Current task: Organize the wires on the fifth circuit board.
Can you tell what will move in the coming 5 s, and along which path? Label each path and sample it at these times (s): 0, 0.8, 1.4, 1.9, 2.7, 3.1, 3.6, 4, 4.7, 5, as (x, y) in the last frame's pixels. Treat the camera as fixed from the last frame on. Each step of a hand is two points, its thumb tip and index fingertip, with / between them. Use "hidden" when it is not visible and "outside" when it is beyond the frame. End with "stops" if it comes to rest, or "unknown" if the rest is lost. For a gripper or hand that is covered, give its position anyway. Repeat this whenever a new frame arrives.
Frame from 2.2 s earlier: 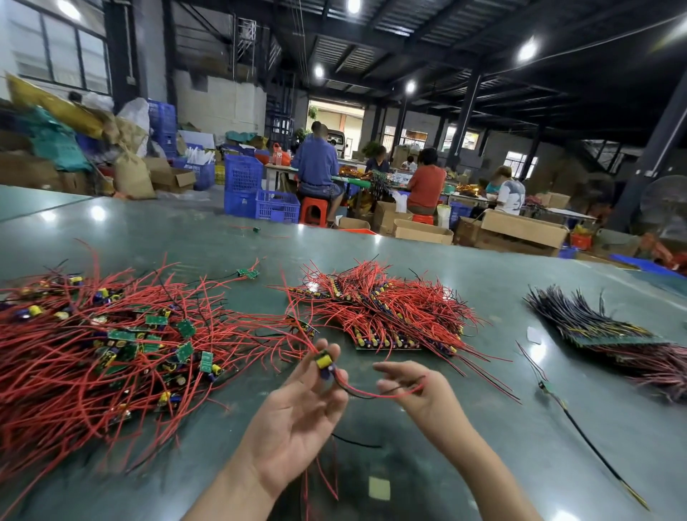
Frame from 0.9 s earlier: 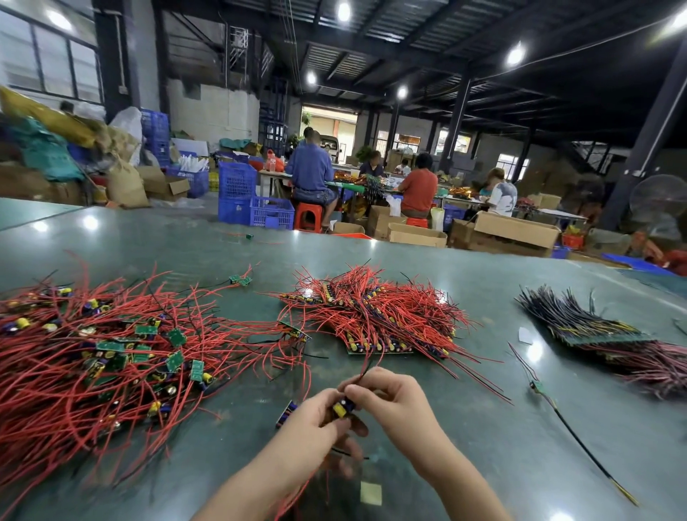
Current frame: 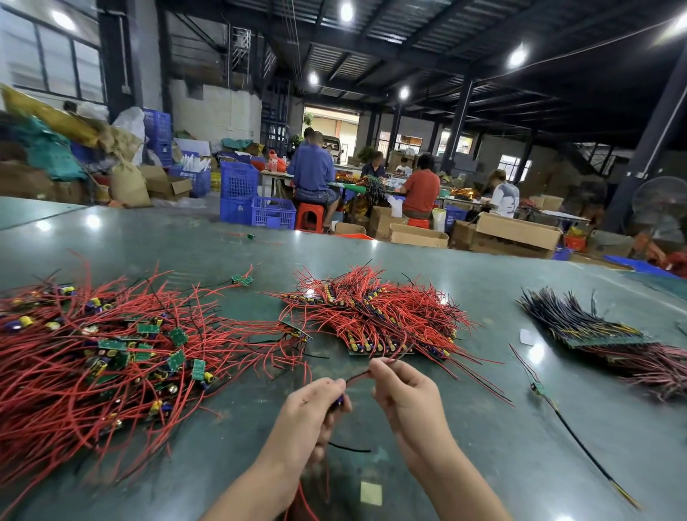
small circuit board with red and black wires: (337, 402) (330, 402) (308, 402) (320, 413) (300, 411) (299, 420) (297, 414) (306, 395) (152, 341) (152, 341)
small circuit board with red and black wires: hidden hidden hidden hidden hidden hidden hidden hidden (291, 408) (315, 395)
small circuit board with red and black wires: hidden hidden hidden hidden hidden hidden hidden hidden (284, 418) (312, 407)
left hand: (344, 383)/(350, 410) (349, 396)/(354, 396) (328, 379)/(322, 407) (345, 392)/(332, 418) (331, 388)/(319, 417) (330, 400)/(320, 422) (330, 396)/(320, 425) (340, 379)/(327, 411) (316, 433)/(296, 405) (312, 404)/(311, 406)
right hand: (366, 364)/(366, 370) (346, 381)/(344, 380) (345, 379)/(349, 385) (371, 363)/(373, 363) (392, 355)/(385, 351) (393, 356)/(389, 348) (394, 356)/(392, 352) (401, 352)/(400, 349) (374, 378)/(371, 365) (366, 393)/(354, 386)

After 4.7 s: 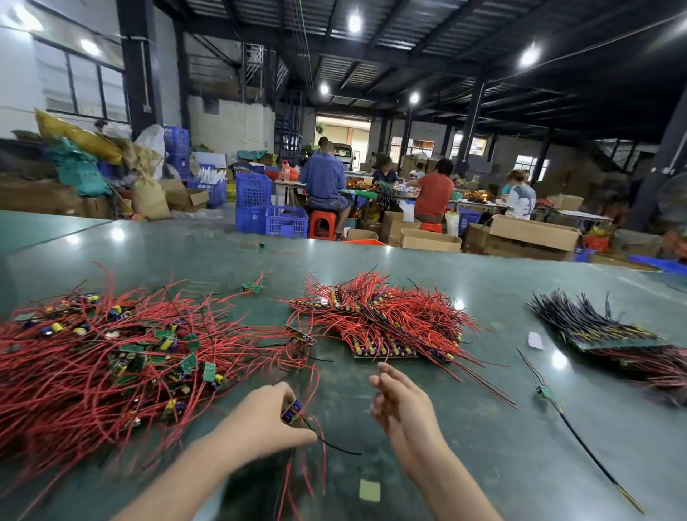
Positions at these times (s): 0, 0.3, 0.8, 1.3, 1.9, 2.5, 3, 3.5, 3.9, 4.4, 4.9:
small circuit board with red and black wires: (295, 407) (317, 395) (335, 390) (333, 390) (336, 393) (380, 352) (382, 352) (346, 383) (321, 402) (317, 399) (315, 398)
small circuit board with red and black wires: (288, 417) (314, 407) (326, 399) (322, 396) (322, 399) (331, 413) (281, 450) stops
left hand: (318, 431)/(300, 405) (315, 404)/(313, 406) (321, 419)/(330, 397) (332, 414)/(324, 394) (330, 409)/(329, 403) (271, 387)/(287, 361) (286, 383)/(291, 357) (339, 409)/(349, 383) (333, 402)/(322, 383) (317, 398)/(317, 384) (322, 408)/(321, 408)
right hand: (375, 380)/(372, 367) (367, 394)/(355, 387) (337, 392)/(330, 387) (329, 399)/(327, 395) (333, 399)/(324, 399) (375, 362)/(374, 354) (373, 359)/(382, 350) (348, 381)/(348, 357) (338, 379)/(325, 401) (319, 405)/(318, 379) (317, 409)/(313, 408)

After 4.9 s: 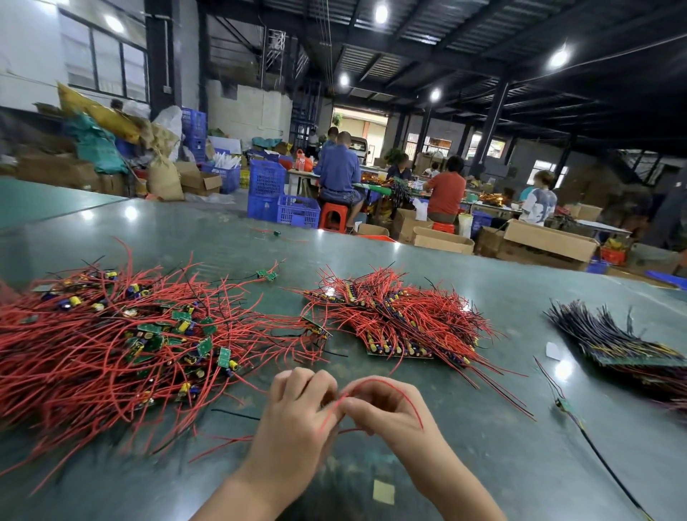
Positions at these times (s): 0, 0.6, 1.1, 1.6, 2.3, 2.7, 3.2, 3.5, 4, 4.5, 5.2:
small circuit board with red and black wires: (335, 395) (333, 393) (343, 403) (330, 402) (310, 399) (308, 399) (288, 394) (291, 395) (289, 395) (292, 397) (298, 400)
left hand: (342, 405)/(339, 404) (349, 399)/(349, 395) (361, 412)/(343, 407) (358, 401)/(351, 394) (352, 392)/(325, 417) (347, 389)/(325, 419) (325, 378)/(307, 415) (329, 378)/(310, 412) (329, 378)/(309, 411) (336, 385)/(311, 421) (335, 385)/(308, 414)
right hand: (338, 406)/(334, 404) (364, 370)/(350, 365) (352, 385)/(345, 383) (355, 386)/(353, 380) (359, 381)/(368, 381) (375, 370)/(384, 372) (374, 372)/(375, 374) (383, 370)/(384, 369) (392, 368)/(391, 364) (395, 365)/(398, 366) (395, 372)/(398, 374)

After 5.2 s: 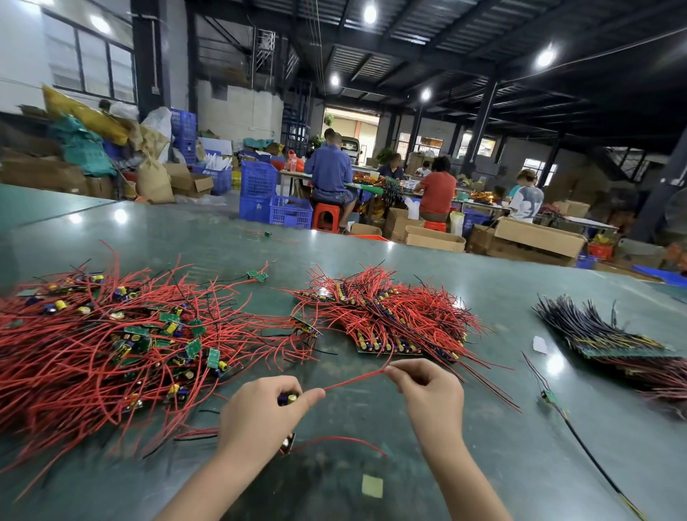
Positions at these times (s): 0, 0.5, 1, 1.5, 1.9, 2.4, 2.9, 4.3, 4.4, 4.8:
small circuit board with red and black wires: (287, 399) (261, 340) (262, 334) (340, 376) (380, 381) (339, 396) (339, 399) (299, 380) (297, 382) (293, 381)
small circuit board with red and black wires: (287, 444) (287, 444) (297, 382) stops
left hand: (323, 383)/(296, 412) (265, 346)/(268, 323) (263, 348)/(259, 335) (341, 402)/(332, 369) (326, 377)/(354, 395) (346, 420)/(357, 412) (339, 425)/(356, 418) (310, 378)/(305, 401) (307, 379)/(306, 398) (295, 380)/(299, 400)
right hand: (383, 369)/(385, 370) (405, 355)/(399, 348) (361, 381)/(338, 385) (352, 372)/(337, 369) (371, 359)/(369, 369) (349, 375)/(343, 372) (350, 376)/(346, 376) (386, 373)/(379, 375) (386, 378)/(379, 379) (389, 378)/(387, 379)

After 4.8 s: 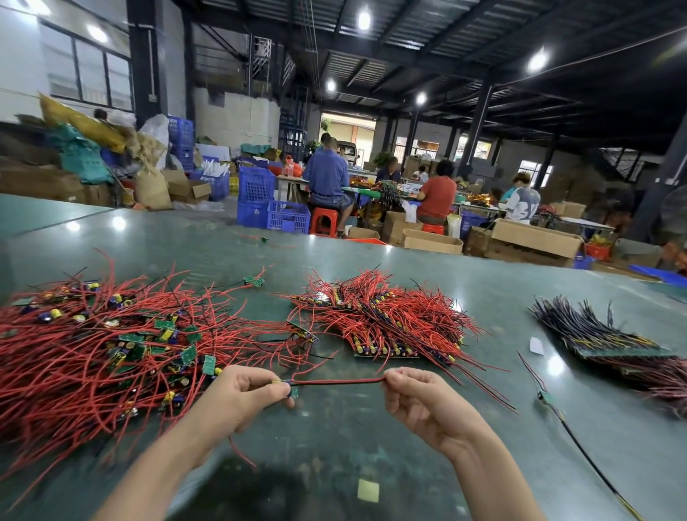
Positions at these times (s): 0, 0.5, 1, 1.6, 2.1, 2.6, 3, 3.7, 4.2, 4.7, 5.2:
small circuit board with red and black wires: (287, 387) (289, 391) (326, 397) (341, 391) (358, 384) (334, 391) (329, 395) (346, 387) (363, 380) (363, 375) (353, 382)
left hand: (289, 385)/(293, 405) (294, 392)/(299, 407) (326, 399)/(335, 413) (316, 399)/(327, 416) (294, 397)/(309, 409) (299, 410)/(303, 374) (307, 411)/(323, 404) (323, 393)/(326, 395) (304, 399)/(316, 421) (291, 388)/(284, 421) (265, 411)/(264, 431)
right hand: (383, 382)/(381, 383) (390, 359)/(387, 364) (327, 394)/(321, 382) (342, 384)/(336, 379) (359, 380)/(353, 379) (332, 390)/(332, 384) (332, 391)/(327, 386) (345, 380)/(341, 380) (363, 374)/(358, 371) (363, 371)/(360, 368) (352, 379)/(352, 374)

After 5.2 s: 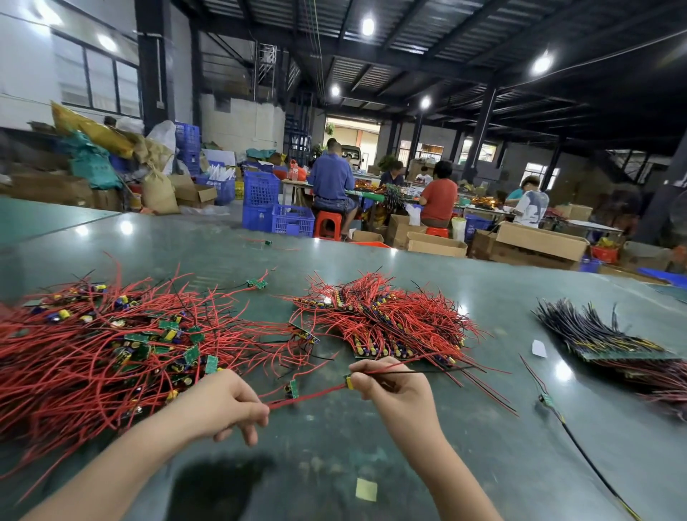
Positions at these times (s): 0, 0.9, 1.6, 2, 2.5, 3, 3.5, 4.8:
small circuit board with red and black wires: (351, 381) (362, 375) (335, 356) (154, 315) stops
small circuit board with red and black wires: (292, 389) (292, 389) (292, 389) (292, 389) (305, 367) (332, 391) (325, 394) (320, 422)
left hand: (265, 410)/(263, 429) (254, 391)/(265, 403) (337, 351)/(334, 333) (264, 342)/(249, 316) (313, 370)/(306, 341) (323, 380)/(347, 392) (321, 390)/(338, 394) (328, 396)/(341, 408)
right hand: (350, 378)/(349, 373) (362, 372)/(361, 366) (354, 369)/(336, 362) (328, 391)/(319, 385) (336, 404)/(319, 400) (342, 378)/(334, 377) (330, 409)/(319, 363) (324, 405)/(326, 398)

